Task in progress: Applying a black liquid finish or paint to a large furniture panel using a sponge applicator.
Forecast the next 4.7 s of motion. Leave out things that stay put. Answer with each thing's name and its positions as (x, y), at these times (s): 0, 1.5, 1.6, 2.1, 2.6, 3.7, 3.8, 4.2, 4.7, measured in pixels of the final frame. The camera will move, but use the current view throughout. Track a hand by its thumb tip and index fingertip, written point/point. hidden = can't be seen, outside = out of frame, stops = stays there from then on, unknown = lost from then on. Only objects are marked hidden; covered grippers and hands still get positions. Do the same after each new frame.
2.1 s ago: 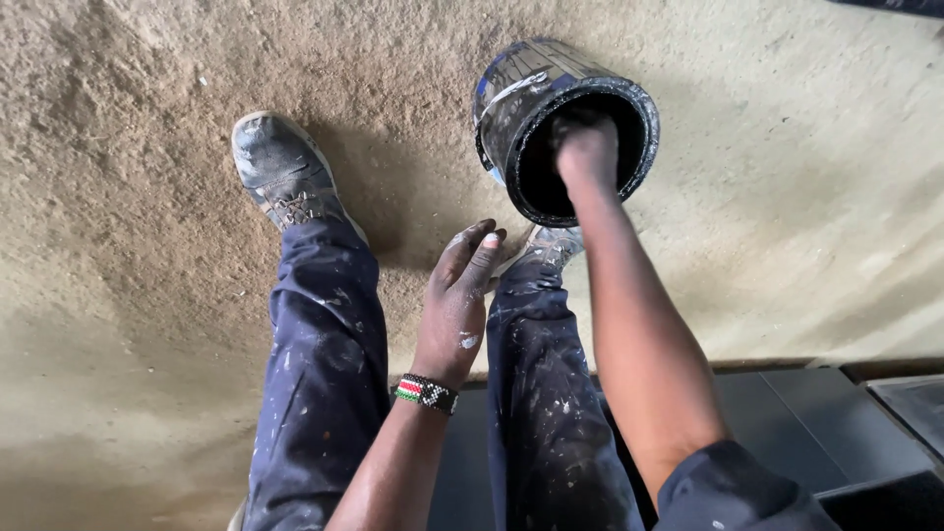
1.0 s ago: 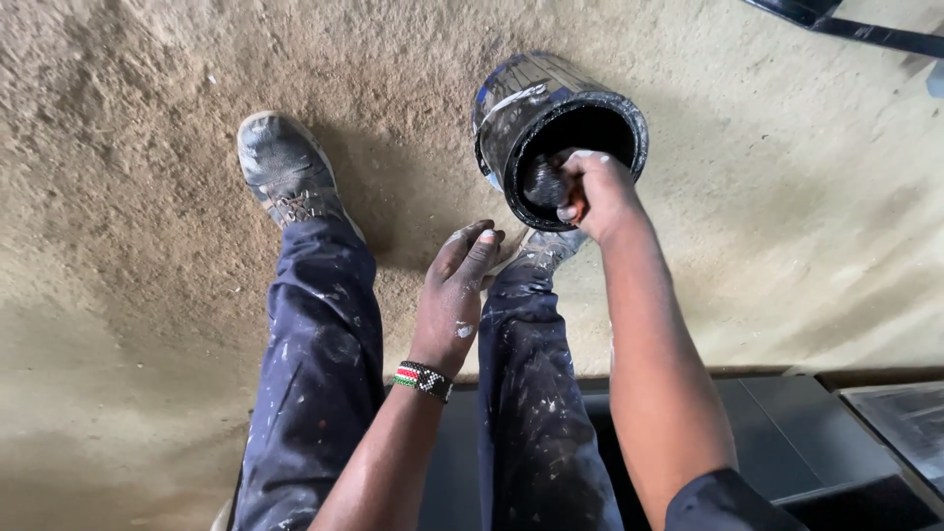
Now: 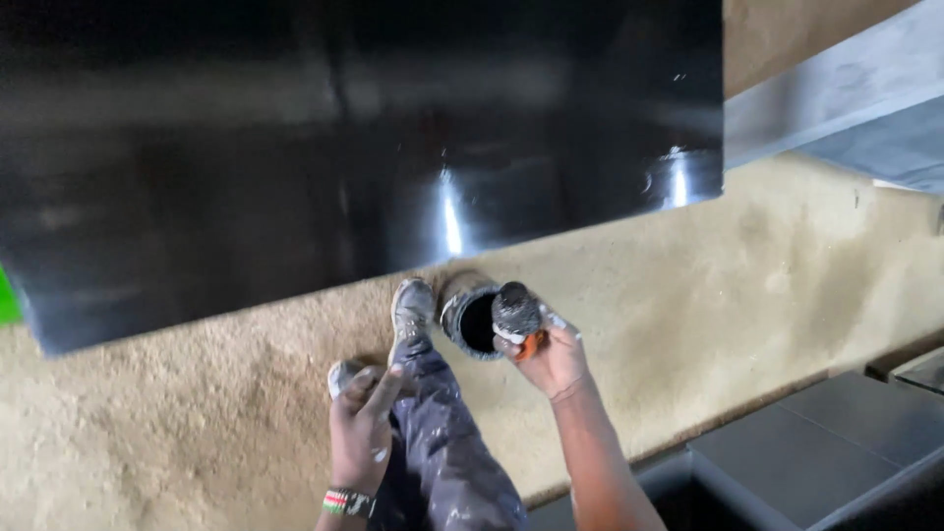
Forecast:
black-stained applicator with orange grip: (518, 317) (570, 218) (477, 229) (602, 210) (399, 241) (428, 206) (505, 185) (443, 197) (597, 163)
left hand: (398, 369)/(412, 380) (367, 212)/(384, 230) (382, 201)/(398, 222) (384, 208)/(391, 220) (364, 209)/(331, 209) (383, 197)/(347, 214) (384, 187)/(350, 210) (386, 191)/(354, 211) (395, 187)/(364, 216)
right hand: (534, 308)/(518, 301) (582, 219)/(573, 221) (484, 232)/(473, 229) (602, 209)/(611, 206) (404, 246)/(402, 243) (425, 208)/(426, 214) (508, 190)/(505, 200) (446, 196)/(440, 195) (606, 154)/(605, 151)

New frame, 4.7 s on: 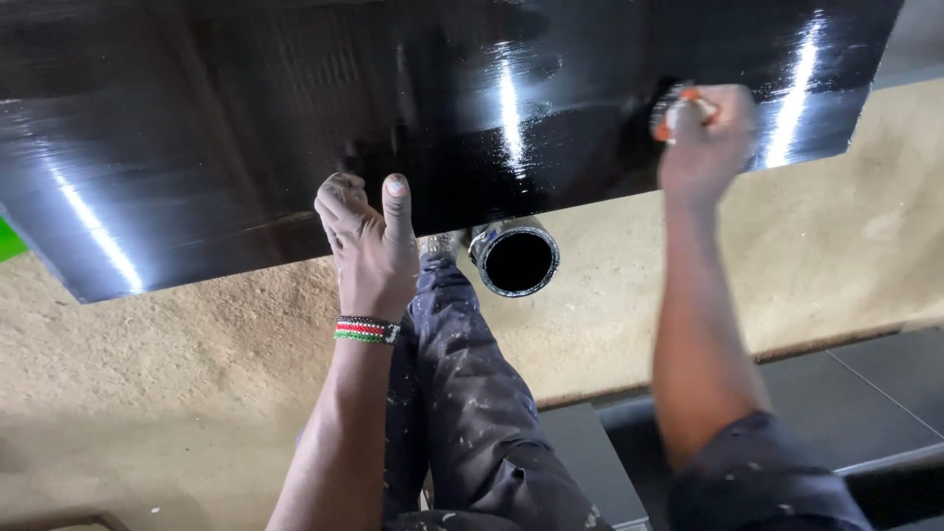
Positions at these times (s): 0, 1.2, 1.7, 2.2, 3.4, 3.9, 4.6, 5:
black-stained applicator with orange grip: (677, 114) (516, 265) (509, 250) (508, 262) (504, 271) (507, 266) (505, 272) (581, 277)
left hand: (394, 181)/(368, 193) (487, 294)/(488, 290) (495, 297)/(492, 293) (486, 290)/(483, 287) (470, 278)/(474, 290) (468, 278)/(474, 286) (464, 282)/(471, 287) (469, 297)/(475, 311)
right hand: (693, 101)/(691, 97) (513, 265)/(519, 256) (523, 234)/(522, 238) (515, 247)/(510, 251) (502, 256)/(505, 259) (508, 256)/(511, 259) (505, 256)/(517, 267) (597, 267)/(579, 248)

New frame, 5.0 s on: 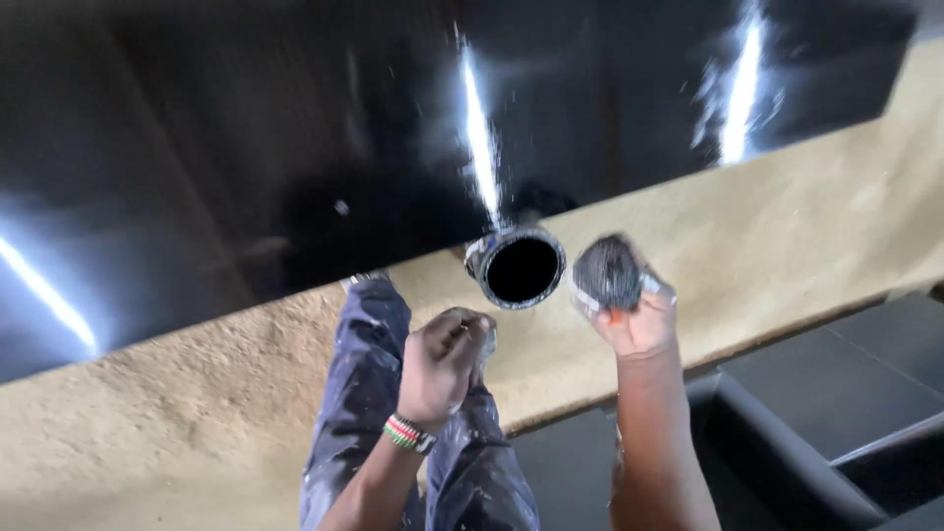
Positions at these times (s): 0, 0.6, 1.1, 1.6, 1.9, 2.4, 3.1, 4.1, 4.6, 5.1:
black-stained applicator with orange grip: (609, 277) (536, 59) (518, 103) (484, 103) (495, 94) (366, 97) (381, 42) outside outside (508, 268)
left hand: (481, 317)/(490, 332) (311, 162)/(327, 191) (294, 67)/(307, 105) (269, 44)/(297, 85) (269, 13)/(304, 58) outside/(288, 67) outside/(274, 54) outside/(298, 21) (180, 54)/(221, 98) (424, 329)/(455, 338)
right hand: (627, 263)/(603, 244) (535, 50)/(545, 41) (498, 107)/(502, 102) (453, 93)/(469, 105) (459, 92)/(484, 89) (371, 105)/(371, 87) (385, 43)/(377, 32) outside outside (503, 260)/(500, 255)

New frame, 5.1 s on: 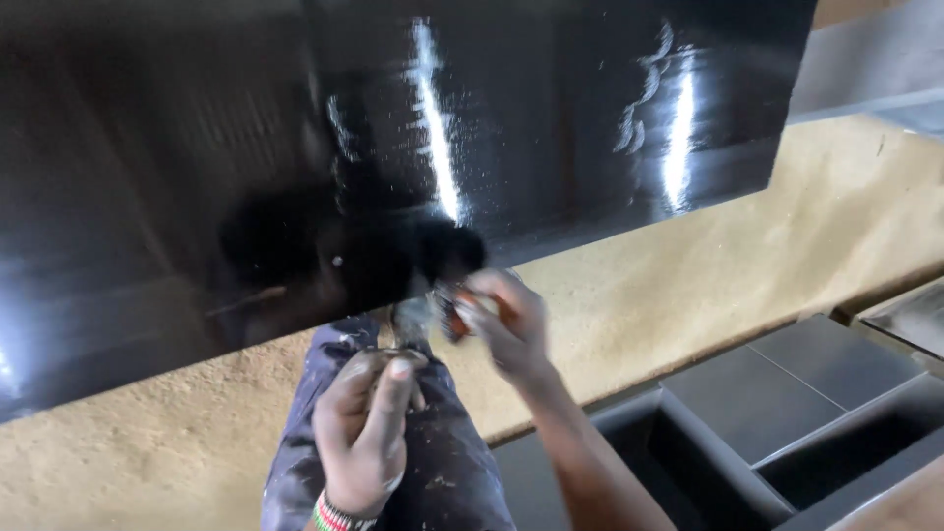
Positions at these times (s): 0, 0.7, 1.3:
black-stained applicator with orange grip: (465, 310) (475, 282) (471, 283)
left hand: (396, 363)/(420, 369) (471, 336)/(461, 327) (469, 339)/(463, 335)
right hand: (460, 304)/(458, 298) (474, 295)/(473, 290) (488, 281)/(478, 282)

